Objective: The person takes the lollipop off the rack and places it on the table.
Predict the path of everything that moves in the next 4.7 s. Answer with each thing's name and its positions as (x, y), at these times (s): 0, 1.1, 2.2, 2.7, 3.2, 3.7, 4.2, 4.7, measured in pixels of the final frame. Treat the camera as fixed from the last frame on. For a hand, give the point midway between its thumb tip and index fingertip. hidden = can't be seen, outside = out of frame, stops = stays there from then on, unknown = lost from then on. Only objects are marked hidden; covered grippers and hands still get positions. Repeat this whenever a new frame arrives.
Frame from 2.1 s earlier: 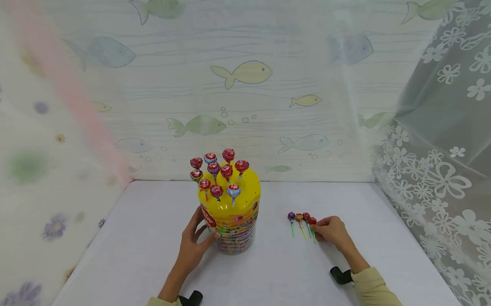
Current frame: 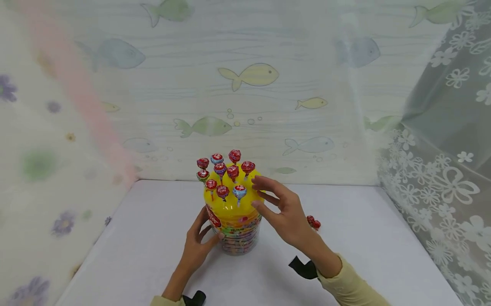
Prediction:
blue lollipop with yellow stick: (239, 192) (239, 190) (246, 187) (266, 199) (286, 211) (309, 222) (328, 223) (327, 223)
right hand: (251, 191) (238, 192) (244, 189) (262, 201) (282, 213) (306, 224) (324, 225) (325, 226)

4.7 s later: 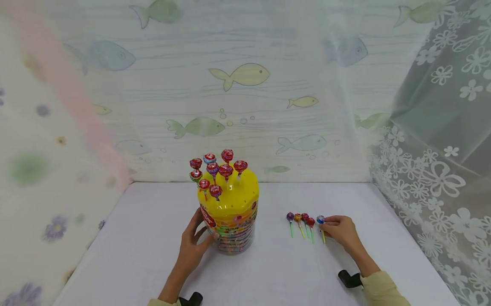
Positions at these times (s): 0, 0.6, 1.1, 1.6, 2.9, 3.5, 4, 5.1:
red lollipop with yellow stick: (240, 166) (240, 166) (240, 166) (240, 166) (241, 167) (241, 167) (243, 166) (284, 174)
right hand: (320, 224) (319, 225) (322, 219) (296, 206) (239, 175) (237, 173) (238, 172) (277, 179)

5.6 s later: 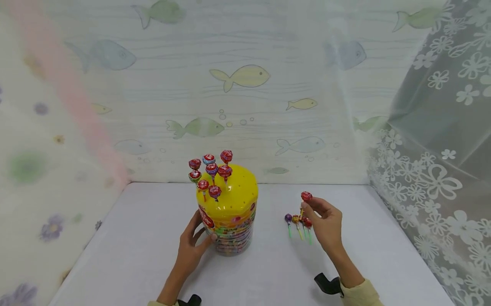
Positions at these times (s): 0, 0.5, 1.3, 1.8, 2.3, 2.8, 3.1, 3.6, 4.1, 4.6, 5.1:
red lollipop with yellow stick: (306, 196) (330, 211) (325, 225) (322, 224) (322, 223) stops
right hand: (302, 202) (326, 215) (325, 231) (322, 230) (322, 229) (319, 228) (320, 227) (306, 201) (255, 174) (226, 171) (221, 176)

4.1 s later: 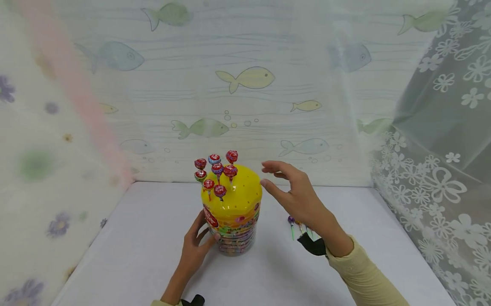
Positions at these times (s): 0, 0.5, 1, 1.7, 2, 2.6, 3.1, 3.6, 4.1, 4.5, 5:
red lollipop with yellow stick: (230, 171) (230, 171) (230, 173) (238, 165) (253, 174) (298, 199) (327, 219) (338, 229) (333, 229) (330, 226) (329, 226)
right hand: (260, 174) (231, 171) (226, 175) (234, 169) (248, 177) (293, 203) (323, 221) (336, 231) (332, 232) (330, 230) (329, 229)

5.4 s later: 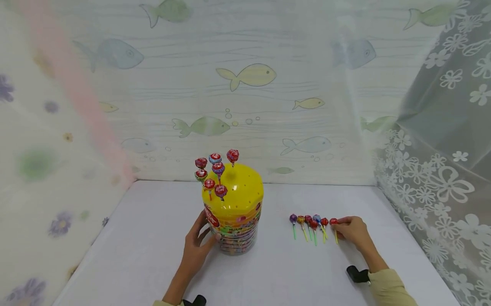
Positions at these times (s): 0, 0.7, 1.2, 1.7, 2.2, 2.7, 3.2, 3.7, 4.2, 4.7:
right hand: (334, 225) (331, 225) (333, 226) (333, 226) (327, 205) (288, 182) (250, 170) (232, 176) (225, 180) (221, 192)

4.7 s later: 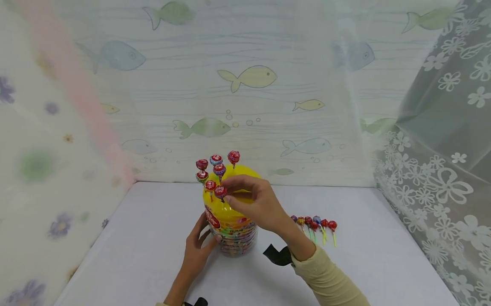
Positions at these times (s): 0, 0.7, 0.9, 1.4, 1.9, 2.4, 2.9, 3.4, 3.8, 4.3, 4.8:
dark pink lollipop with yellow stick: (221, 192) (235, 178) (254, 181) (275, 201) (290, 219) (299, 233) stops
right hand: (222, 193) (229, 181) (248, 181) (271, 202) (284, 223) (294, 236) (296, 238) (297, 237) (296, 237) (298, 233) (281, 206)

